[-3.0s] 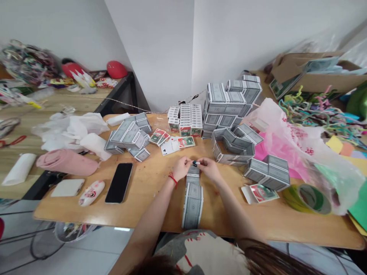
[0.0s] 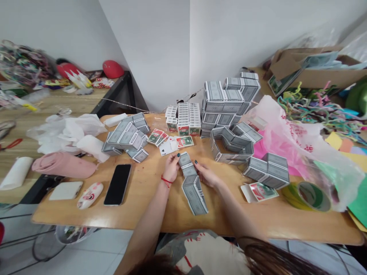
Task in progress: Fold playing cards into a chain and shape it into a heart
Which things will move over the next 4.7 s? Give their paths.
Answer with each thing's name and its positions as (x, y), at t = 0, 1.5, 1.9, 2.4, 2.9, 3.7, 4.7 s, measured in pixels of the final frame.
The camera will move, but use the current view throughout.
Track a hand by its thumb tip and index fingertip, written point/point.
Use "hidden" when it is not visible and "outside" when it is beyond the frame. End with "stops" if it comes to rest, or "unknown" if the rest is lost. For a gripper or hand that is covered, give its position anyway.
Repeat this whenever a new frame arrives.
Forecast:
left hand: (180, 155)/(180, 157) (177, 179)/(184, 167) (178, 172)/(180, 165) (178, 173)/(185, 165) (176, 168)/(183, 165) stops
right hand: (195, 164)/(189, 169) (198, 166)/(195, 163) (198, 170)/(198, 171) (192, 167)/(196, 170) (197, 174)/(195, 176) (196, 172)/(194, 175) (201, 175)/(198, 175)

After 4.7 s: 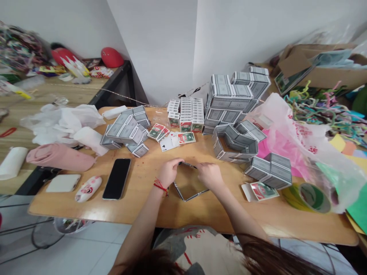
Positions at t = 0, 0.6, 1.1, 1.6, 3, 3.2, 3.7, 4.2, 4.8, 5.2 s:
grey folded playing card chain: (190, 183) (191, 185) (193, 183) (193, 182) (194, 185) (194, 184) (195, 171) (199, 173) (202, 175) (192, 169)
left hand: (178, 164)/(185, 162) (180, 163)/(186, 160) (180, 165)/(184, 158) (180, 164)/(185, 160) (183, 166)/(187, 162) (185, 164)/(188, 160) (185, 168)/(183, 152) (193, 171)/(189, 158) (194, 168)/(190, 157) (177, 159)/(176, 155)
right hand: (201, 172)/(199, 172) (199, 171)/(196, 168) (204, 169)/(201, 169) (202, 167)/(204, 172) (203, 169)/(200, 169) (202, 166)/(200, 167) (202, 173)/(200, 153) (203, 177)/(201, 160) (203, 175)/(200, 157) (214, 168)/(212, 158)

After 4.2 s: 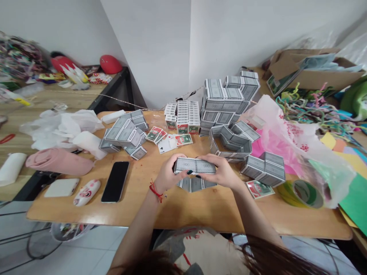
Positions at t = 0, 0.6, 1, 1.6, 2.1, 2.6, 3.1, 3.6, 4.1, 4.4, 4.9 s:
grey folded playing card chain: (195, 173) (198, 174) (189, 170) (184, 173) (186, 180) stops
left hand: (189, 170)/(186, 159) (190, 168)/(187, 157) (174, 160)/(174, 156) (179, 159)/(181, 148) (180, 156)/(183, 156) (182, 159)/(186, 156) (186, 157)/(188, 156) (186, 156)/(188, 155) (188, 156)/(190, 155) (189, 157)/(192, 155) (190, 157)/(193, 155)
right hand: (199, 176)/(197, 160) (199, 174)/(196, 157) (210, 168)/(208, 159) (208, 167)/(209, 162) (203, 170)/(201, 176) (199, 160)/(196, 159) (199, 162)/(196, 161) stops

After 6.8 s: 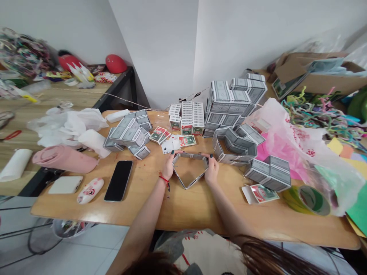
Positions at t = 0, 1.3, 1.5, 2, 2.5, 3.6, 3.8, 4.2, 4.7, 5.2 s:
grey folded playing card chain: (190, 169) (191, 170) (191, 172) (190, 174) (191, 175) (191, 176) stops
left hand: (174, 153)/(183, 152) (176, 163)/(182, 157) (179, 165)/(186, 157) (178, 158)/(187, 159) (188, 171)/(190, 163) (191, 169)/(188, 170) (189, 168)/(188, 170) (189, 168)/(188, 171) (173, 159)/(182, 157) (168, 162)/(181, 162)
right hand: (211, 158)/(201, 155) (208, 164)/(201, 156) (206, 166)/(199, 157) (203, 162)/(197, 156) (203, 159)/(196, 158) (198, 160)/(195, 159) (198, 161)/(195, 160) (197, 161)/(195, 160) (211, 161)/(200, 158) (211, 161)/(198, 161)

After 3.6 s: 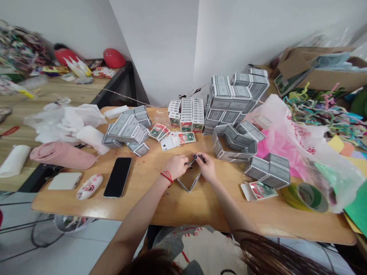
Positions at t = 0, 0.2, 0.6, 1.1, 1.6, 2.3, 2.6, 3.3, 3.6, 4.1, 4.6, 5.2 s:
left hand: (190, 166)/(188, 167) (189, 165)/(187, 167) (188, 165)/(188, 168) (172, 156)/(182, 154) (167, 159)/(181, 159) (166, 157)/(180, 157) (170, 156)/(183, 157) (177, 164)/(182, 160) (176, 165)/(181, 162) (174, 166)/(179, 160) (175, 165)/(179, 161) (171, 151)/(172, 144)
right hand: (197, 157)/(195, 156) (197, 158)/(195, 157) (196, 158)/(194, 157) (210, 158)/(200, 156) (211, 158)/(197, 158) (215, 158)/(201, 157) (214, 158)/(201, 157) (204, 162)/(200, 157) (205, 163)/(200, 158) (210, 164)/(205, 156) (207, 166)/(201, 160) (210, 164)/(202, 161)

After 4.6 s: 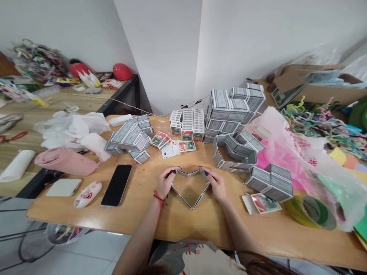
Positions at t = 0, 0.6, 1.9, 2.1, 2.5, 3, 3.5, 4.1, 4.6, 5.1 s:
few white playing cards with clubs: (170, 150) (171, 149) (169, 153) (170, 152) (171, 151) (166, 151) (186, 158) (190, 151) (190, 153) (191, 156)
left hand: (175, 174)/(179, 169) (172, 159)/(173, 152) (165, 155)/(164, 154) (167, 157)/(166, 154) (167, 157)/(166, 152) (165, 155)/(163, 153) (184, 160)/(181, 161) (185, 153)/(184, 157) (188, 154)/(186, 153) (187, 154)/(182, 158)
right hand: (207, 175)/(202, 169) (210, 173)/(203, 170) (210, 173)/(202, 171) (210, 173)/(203, 171) (210, 173)/(202, 171) (209, 172)/(202, 172) (203, 161)/(199, 161) (198, 156)/(197, 154) (195, 156)/(194, 156) (196, 156)/(195, 159)

